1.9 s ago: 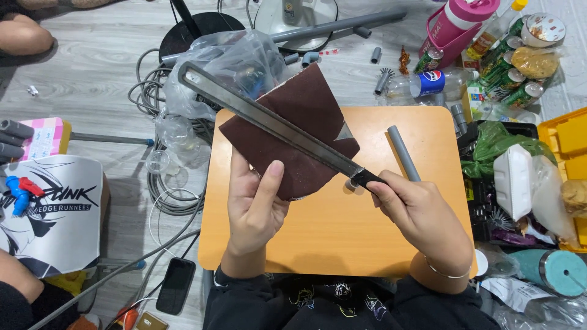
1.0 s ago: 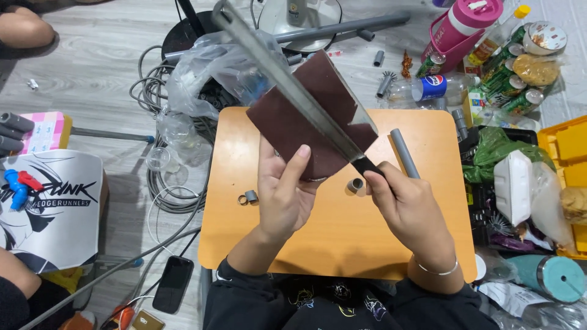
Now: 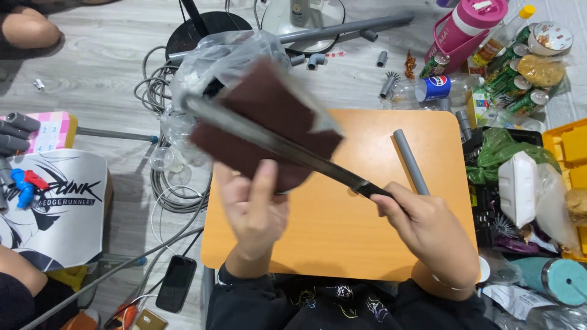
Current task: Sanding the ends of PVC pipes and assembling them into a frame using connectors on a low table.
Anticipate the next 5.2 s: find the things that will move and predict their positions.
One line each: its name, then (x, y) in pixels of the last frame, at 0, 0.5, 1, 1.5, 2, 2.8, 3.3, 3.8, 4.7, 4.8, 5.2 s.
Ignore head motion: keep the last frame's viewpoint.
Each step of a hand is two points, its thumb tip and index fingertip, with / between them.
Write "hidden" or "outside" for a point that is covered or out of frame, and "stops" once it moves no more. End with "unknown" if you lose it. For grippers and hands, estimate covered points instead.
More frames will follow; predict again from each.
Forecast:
dark red sandpaper: (266, 126) (224, 113) (205, 116) (208, 101) (292, 134) (299, 130) (274, 116) (256, 109) (233, 105) (236, 104) (210, 106)
hacksaw blade with black taped handle: (307, 159) (333, 164) (355, 168) (410, 152) (274, 166) (303, 177) (320, 174) (339, 178) (366, 183) (350, 181) (371, 190)
left hand: (269, 172)/(250, 160) (240, 164)/(183, 120) (222, 163)/(165, 128) (221, 149)/(176, 113) (275, 190)/(263, 133) (272, 176)/(278, 145) (242, 157)/(246, 122) (219, 152)/(240, 125) (197, 146)/(224, 116) (197, 144)/(223, 113) (178, 148)/(189, 114)
right hand: (378, 201)/(383, 211) (396, 201)/(401, 208) (419, 204)/(421, 212) (464, 222)/(458, 186) (354, 206)/(359, 188) (376, 222)/(377, 199) (392, 222)/(388, 193) (404, 226)/(404, 195) (426, 229)/(418, 196) (414, 225)/(408, 195) (432, 230)/(422, 198)

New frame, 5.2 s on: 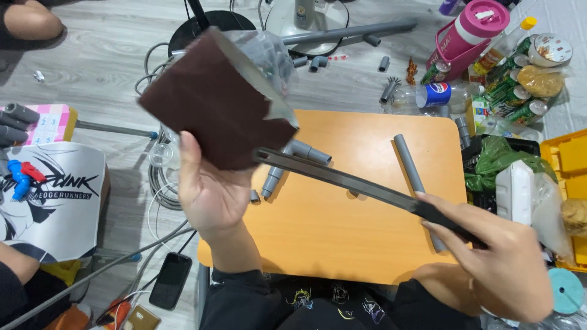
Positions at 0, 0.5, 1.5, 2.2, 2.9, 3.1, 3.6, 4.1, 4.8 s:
dark red sandpaper: (218, 101) (292, 133) (289, 121) (277, 157) (233, 151) (218, 152) (133, 157) (285, 161) (262, 152)
hacksaw blade with black taped handle: (374, 191) (378, 153) (287, 111) (255, 152) (278, 183) (294, 192) (338, 202) (275, 126) (277, 173)
left hand: (185, 141)/(197, 107) (259, 137)/(252, 93) (268, 164)/(243, 121) (273, 155)/(283, 132) (211, 140)/(231, 123) (189, 146)/(205, 120) (99, 159)/(88, 127) (261, 173)/(292, 112) (248, 143)/(266, 123)
right hand: (434, 233)/(425, 201) (429, 211)/(444, 174) (354, 196)/(354, 172) (330, 214)/(328, 188) (344, 225)/(348, 218) (365, 230)/(366, 224) (408, 248)/(405, 238) (356, 206)/(346, 199) (329, 222)/(338, 221)

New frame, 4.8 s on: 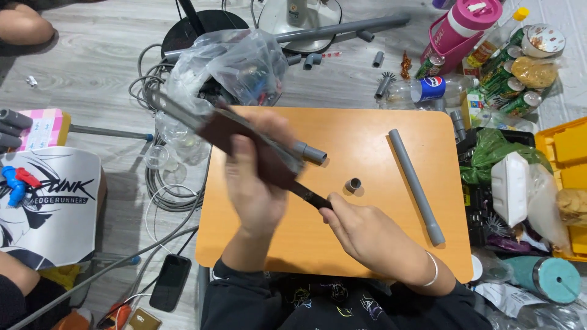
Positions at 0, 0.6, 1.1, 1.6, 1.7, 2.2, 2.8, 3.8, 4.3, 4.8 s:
dark red sandpaper: (251, 148) (252, 152) (294, 153) (297, 160) (297, 160) (317, 142) (321, 168) (318, 178) stops
hacksaw blade with black taped handle: (271, 169) (393, 128) (313, 155) (294, 172) (295, 172) (319, 203) (395, 186) (395, 196) stops
long grey PVC pipe: (415, 186) (415, 186) (415, 186) (415, 186) (415, 186) (415, 186) (415, 186) (469, 207) (433, 205) (433, 205)
left hand: (238, 140)/(256, 119) (249, 141)/(249, 136) (286, 145)/(304, 146) (294, 152)/(306, 145) (294, 152)/(307, 144) (314, 133)/(329, 127) (326, 162)/(319, 146) unknown
right hand: (326, 216)/(336, 214) (410, 174)/(401, 169) (321, 198)/(318, 193) (302, 206)/(296, 209) (302, 208)/(295, 211) (324, 243)/(315, 242) (403, 214)/(400, 214) (478, 213)/(500, 208) (429, 228)/(442, 226) (434, 223)/(441, 223)

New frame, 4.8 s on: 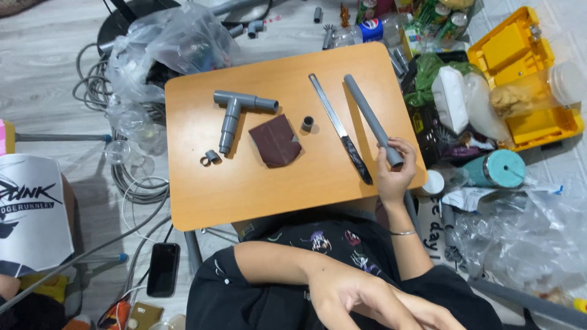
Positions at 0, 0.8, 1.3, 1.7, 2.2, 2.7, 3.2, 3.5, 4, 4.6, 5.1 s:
long grey PVC pipe: (371, 119) (351, 76) (340, 102) (333, 78) (337, 89) (331, 92) (337, 83) (337, 81) (330, 80) (343, 80) (331, 87)
left hand: outside (341, 211)/(382, 217) (341, 117)/(359, 88) (327, 130)/(333, 82) (288, 86)/(299, 61) (291, 103)/(303, 74) (282, 108)/(286, 76) (281, 114)/(283, 77) (278, 113)/(283, 79) (271, 125)/(277, 95) (189, 163)/(202, 185)
right hand: (384, 145)/(389, 143) (352, 68)/(354, 53) (355, 129)/(334, 107) (351, 116)/(336, 85) (337, 100)/(341, 69) (330, 99)/(334, 75) (333, 86)/(341, 60) (335, 83)/(342, 62) (328, 78)/(332, 60) (359, 38)/(360, 41) (348, 49)/(348, 38)

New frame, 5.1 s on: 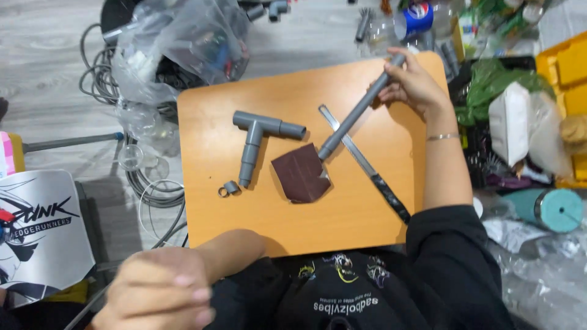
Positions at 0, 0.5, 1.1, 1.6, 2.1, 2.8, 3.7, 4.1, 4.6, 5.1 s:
long grey PVC pipe: (361, 106) (398, 75) (442, 107) (319, 128) (331, 111) (325, 164) (360, 186) (342, 182) (372, 198) (379, 197)
short grey PVC coupling: (327, 150) (352, 105) (365, 142) (240, 161) (251, 134) (319, 176) (333, 207) (323, 198) (344, 217) (351, 219)
left hand: (192, 303)/(210, 310) (156, 286)/(139, 256) (331, 196)/(311, 152) (178, 183)/(151, 149) (249, 157)/(227, 90) (317, 193)/(307, 169) (210, 233)/(229, 218) (167, 228)/(208, 195) (179, 205)/(205, 182) (217, 197)/(279, 158)
right hand: (387, 67)/(387, 49) (462, 30)/(450, 18) (580, 59)/(548, 55) (475, 99)/(433, 68) (478, 93)/(460, 63) (473, 148)/(454, 118) (491, 151)/(472, 126) (475, 163)/(466, 135) (546, 167)/(515, 126) outside/(537, 134)

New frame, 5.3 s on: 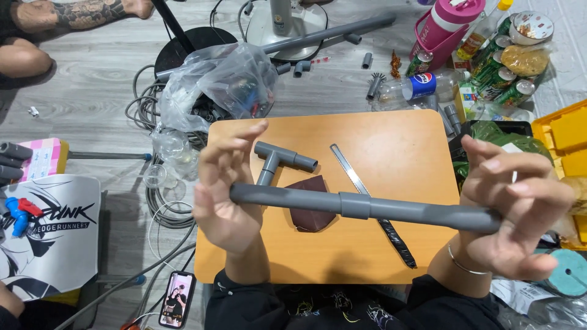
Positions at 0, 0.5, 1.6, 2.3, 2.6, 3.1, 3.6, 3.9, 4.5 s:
long grey PVC pipe: (367, 207) (377, 191) (325, 199) (392, 196) (413, 203) (392, 197) (378, 190) (370, 209) (378, 197)
short grey PVC coupling: (355, 205) (370, 192) (317, 196) (382, 197) (403, 207) (386, 198) (364, 190) (350, 204) (376, 197)
left hand: (203, 186)/(243, 144) (273, 224)/(293, 208) (232, 123)/(260, 119) (281, 232)/(315, 191) (331, 289)/(347, 244) (286, 242)/(306, 201) (239, 161)/(262, 112) (275, 149)/(284, 120) (314, 205)/(304, 215)
right hand: (551, 261)/(512, 189) (490, 144)/(465, 125) (390, 240)/(393, 238) (557, 137)/(543, 74) outside/(564, 64) outside/(561, 70) (586, 252)/(586, 133) outside/(584, 303) (533, 146)/(497, 84)

